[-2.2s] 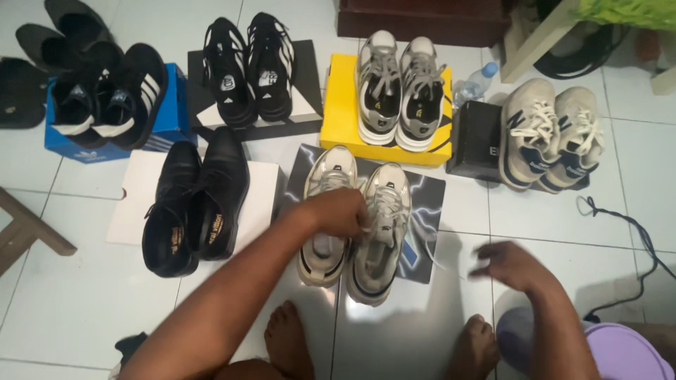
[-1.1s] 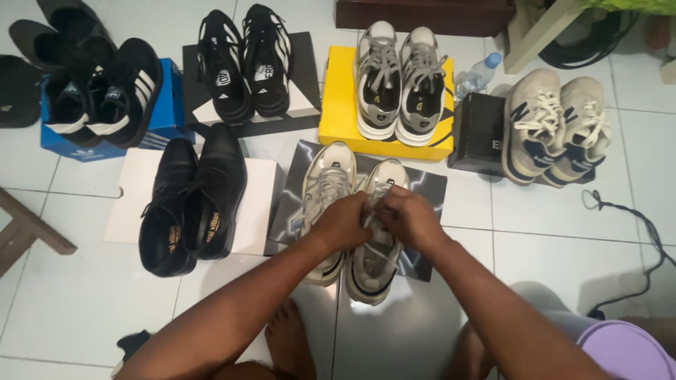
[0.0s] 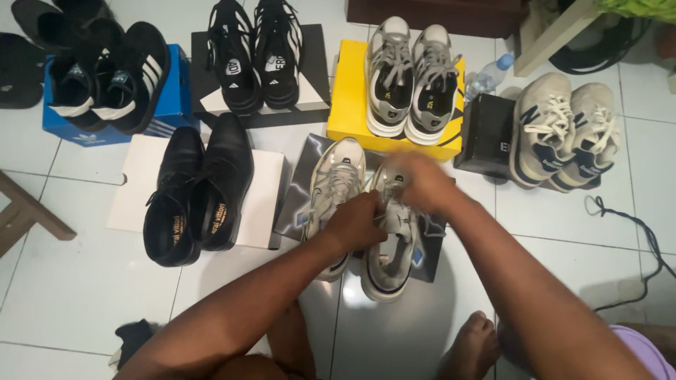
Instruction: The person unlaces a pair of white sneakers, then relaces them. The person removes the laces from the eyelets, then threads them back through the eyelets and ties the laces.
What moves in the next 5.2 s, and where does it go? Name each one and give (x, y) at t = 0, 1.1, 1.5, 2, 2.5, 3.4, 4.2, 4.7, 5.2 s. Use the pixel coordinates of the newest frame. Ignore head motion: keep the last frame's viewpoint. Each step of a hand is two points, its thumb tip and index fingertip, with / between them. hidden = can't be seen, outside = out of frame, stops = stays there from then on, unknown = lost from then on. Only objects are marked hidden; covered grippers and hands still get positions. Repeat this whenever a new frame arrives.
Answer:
white shoelace: (395, 206) (403, 211) (395, 210) (397, 209) (417, 216) (404, 212) (406, 217) (409, 217) (398, 203)
left hand: (380, 237)/(376, 212) (383, 208)/(396, 204) (381, 211)/(392, 205) (382, 210)/(391, 200) (379, 208)/(388, 199) (384, 220)/(387, 195) (384, 227)/(392, 212) (379, 230)/(393, 226) (384, 277)/(422, 265)
right hand: (404, 190)/(392, 161) (415, 226)/(419, 213) (402, 222)/(402, 213) (408, 224)/(409, 212) (481, 257)/(481, 253) (409, 232)/(412, 206) (418, 232)/(422, 224) (447, 251)/(440, 232) (471, 226)/(463, 213)

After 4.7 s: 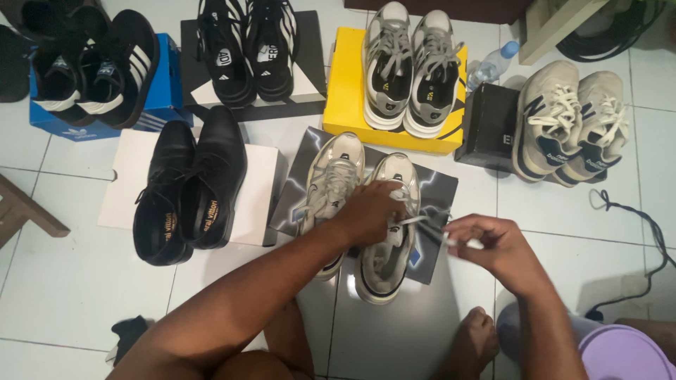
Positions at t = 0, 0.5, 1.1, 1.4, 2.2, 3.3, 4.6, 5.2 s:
white shoelace: (412, 218) (401, 205) (403, 210) (411, 205) (401, 209) (399, 208) (421, 198) (420, 198)
left hand: (381, 229)/(396, 225) (385, 282)/(425, 270) (383, 237)/(388, 222) (354, 228)/(366, 203) (388, 251)/(389, 231) (385, 252)/(383, 232) (381, 253)/(380, 228) (378, 250)/(377, 226)
right hand: (451, 254)/(444, 234) (477, 227)/(470, 213) (410, 225)/(420, 210) (422, 227)/(429, 217) (411, 232)/(414, 213) (410, 210)/(405, 206) (464, 179)/(466, 167) (438, 166)/(454, 141)

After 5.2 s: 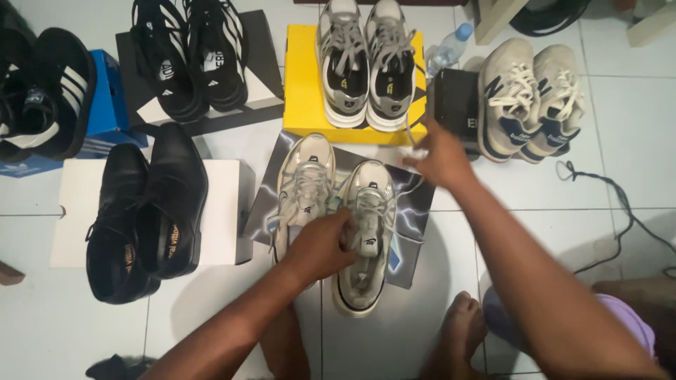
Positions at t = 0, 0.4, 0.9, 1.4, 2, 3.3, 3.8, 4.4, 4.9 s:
white shoelace: (389, 195) (390, 206) (378, 203) (382, 208) (381, 212) (361, 214) (375, 209) (366, 209) (369, 213)
left hand: (352, 255)/(349, 230) (380, 204)/(380, 201) (361, 186)/(362, 186) (368, 203)/(371, 200) (371, 215)/(373, 210) (348, 206)/(346, 181) (356, 240)/(358, 213) stops
right hand: (404, 160)/(418, 134) (385, 242)/(399, 225) (389, 242)/(402, 213) (391, 247)/(405, 204) (385, 249)/(400, 205) (387, 235)/(396, 212) (385, 215)/(384, 213) (377, 216)/(373, 213) (378, 219)/(385, 214)

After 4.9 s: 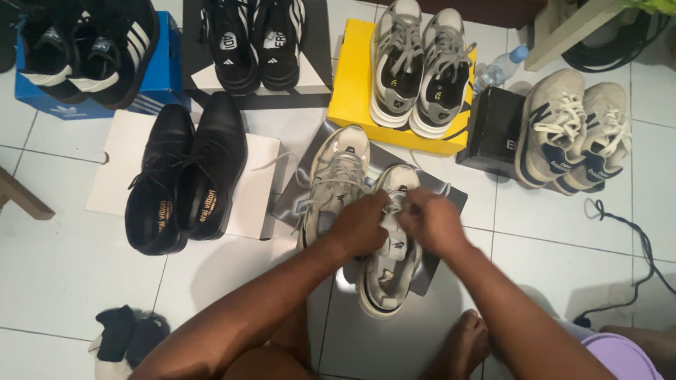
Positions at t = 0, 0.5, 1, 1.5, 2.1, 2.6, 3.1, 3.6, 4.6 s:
white shoelace: (395, 208) (394, 205) (396, 207) (423, 209) (435, 214) (403, 216) (404, 217) (442, 212) (405, 216)
left hand: (379, 230)/(385, 206) (380, 229)/(385, 203) (383, 231)/(385, 206) (386, 231)/(386, 206) (387, 230)/(390, 205) (385, 231)/(385, 209) (384, 228)/(388, 213) (379, 228)/(384, 207) (385, 225)/(402, 207)
right hand: (403, 215)/(410, 212) (400, 224)/(399, 215) (409, 224)/(410, 210) (453, 208)/(463, 187) (472, 206)/(478, 205) (397, 231)/(402, 227) (406, 249)/(411, 245) (529, 185)/(544, 180) (405, 223)/(408, 221)

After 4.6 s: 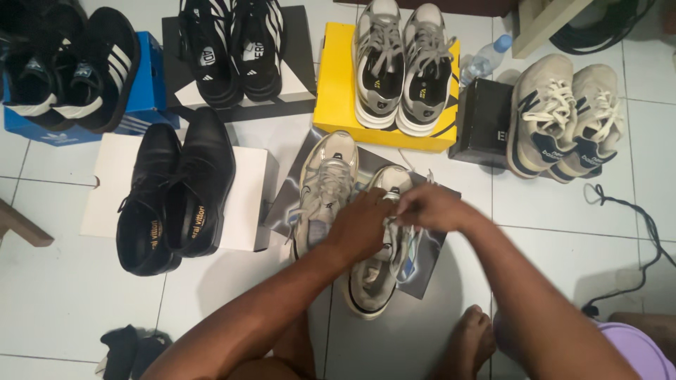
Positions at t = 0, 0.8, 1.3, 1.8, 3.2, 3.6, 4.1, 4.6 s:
white shoelace: (398, 216) (412, 206) (408, 211) (403, 215) (381, 213) (361, 208) (377, 213) (368, 207)
left hand: (377, 227)/(394, 208) (375, 231)/(386, 214) (381, 223)/(389, 208) (392, 218)/(388, 214) (358, 215)/(360, 206) (316, 197)/(326, 153) (369, 232)/(368, 226) (353, 226)/(351, 182)
right hand: (399, 223)/(401, 222) (435, 186)/(427, 183) (516, 269)/(500, 255) (405, 234)/(415, 234) (403, 234)/(415, 232) (396, 238)/(408, 232) (399, 235)/(408, 228) (386, 219)/(394, 209)

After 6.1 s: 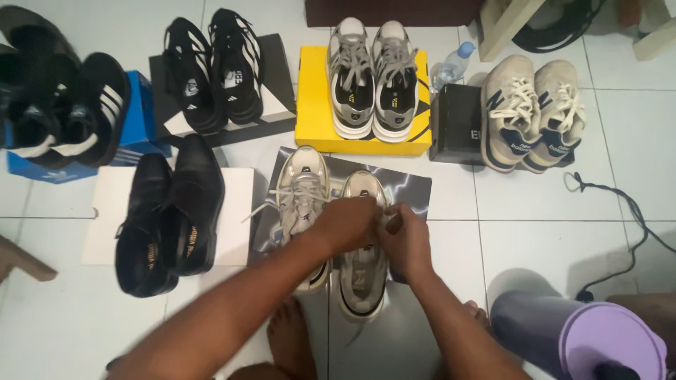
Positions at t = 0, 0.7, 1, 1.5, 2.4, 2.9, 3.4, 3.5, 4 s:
white sneaker (right shoe of the pair): (362, 245) (364, 248) (380, 223) (377, 213) (370, 213) (377, 210) (365, 217) (379, 219) (367, 214)
white shoelace: (378, 215) (374, 217) (384, 195) (395, 189) (391, 192) (361, 193) (377, 193) (366, 202) (387, 197)
left hand: (370, 232)/(368, 224) (368, 216)/(365, 214) (366, 210)/(359, 198) (391, 190)/(389, 181) (384, 208)/(376, 192) (324, 227)/(312, 218) (348, 227)/(347, 222) (319, 247)/(321, 242) (384, 210)/(382, 200)
right hand: (378, 227)/(388, 215) (384, 221)/(390, 224) (411, 208)/(415, 208) (402, 204)/(407, 200) (397, 202)/(401, 199) (400, 198)/(406, 196) (398, 201)/(402, 199) (402, 199)/(405, 199) (393, 206)/(396, 202)

